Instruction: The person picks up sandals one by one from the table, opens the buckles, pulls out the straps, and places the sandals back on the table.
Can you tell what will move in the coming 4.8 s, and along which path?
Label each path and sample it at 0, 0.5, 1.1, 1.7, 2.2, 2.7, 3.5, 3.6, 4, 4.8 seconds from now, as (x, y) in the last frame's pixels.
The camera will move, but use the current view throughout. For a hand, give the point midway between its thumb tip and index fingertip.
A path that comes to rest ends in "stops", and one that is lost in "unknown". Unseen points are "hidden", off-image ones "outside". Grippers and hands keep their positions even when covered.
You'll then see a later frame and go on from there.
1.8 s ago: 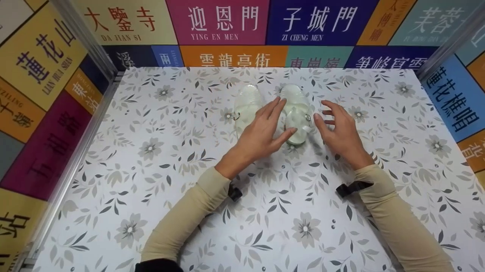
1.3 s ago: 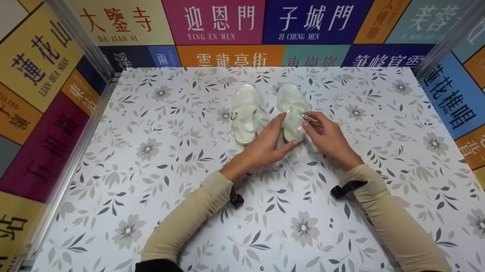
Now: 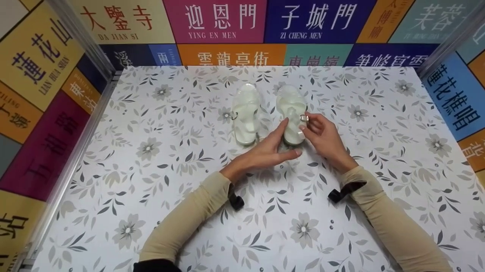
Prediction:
pale green translucent sandal: (293, 115) (283, 122) (282, 133) stops
left hand: (298, 130) (291, 142) (285, 152) (299, 135) stops
right hand: (305, 117) (299, 127) (296, 139) (297, 139) (303, 141) stops

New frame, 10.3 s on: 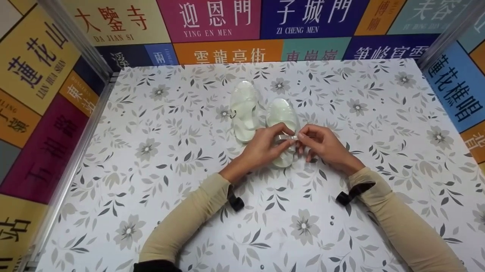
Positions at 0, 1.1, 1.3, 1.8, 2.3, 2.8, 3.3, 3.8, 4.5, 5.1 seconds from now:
pale green translucent sandal: (282, 133) (282, 133) (282, 133) (282, 133) (282, 133) (281, 133) (283, 133) (283, 133) (283, 131) (284, 113)
left hand: (298, 135) (298, 135) (298, 135) (299, 136) (300, 134) (297, 133) (294, 127) (292, 129) (291, 130) (295, 113)
right hand: (302, 137) (302, 138) (301, 138) (300, 138) (301, 133) (299, 136) (300, 134) (297, 134) (298, 130) (299, 115)

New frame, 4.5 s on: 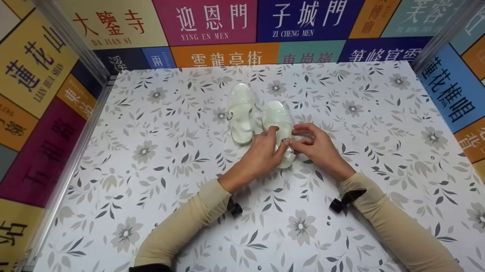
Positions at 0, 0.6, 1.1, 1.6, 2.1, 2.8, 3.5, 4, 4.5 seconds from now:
pale green translucent sandal: (280, 133) (281, 115) (280, 110) stops
pale green translucent sandal: (242, 114) (242, 114) (242, 114) (242, 114) (242, 114) (242, 114) (242, 114) (245, 113) (252, 130)
left hand: (288, 131) (291, 114) (293, 102) (293, 105) (291, 89) (242, 98) (237, 109) (242, 110) (250, 125)
right hand: (295, 131) (295, 117) (294, 104) (295, 106) (301, 97) (263, 106) (253, 113) (259, 117) (267, 133)

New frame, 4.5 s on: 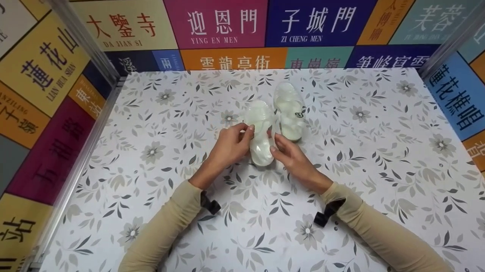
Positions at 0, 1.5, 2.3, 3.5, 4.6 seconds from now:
left hand: (258, 128) (255, 146) (258, 142) (262, 143) (264, 144)
right hand: (275, 136) (257, 136) (262, 141) (264, 141) (266, 142)

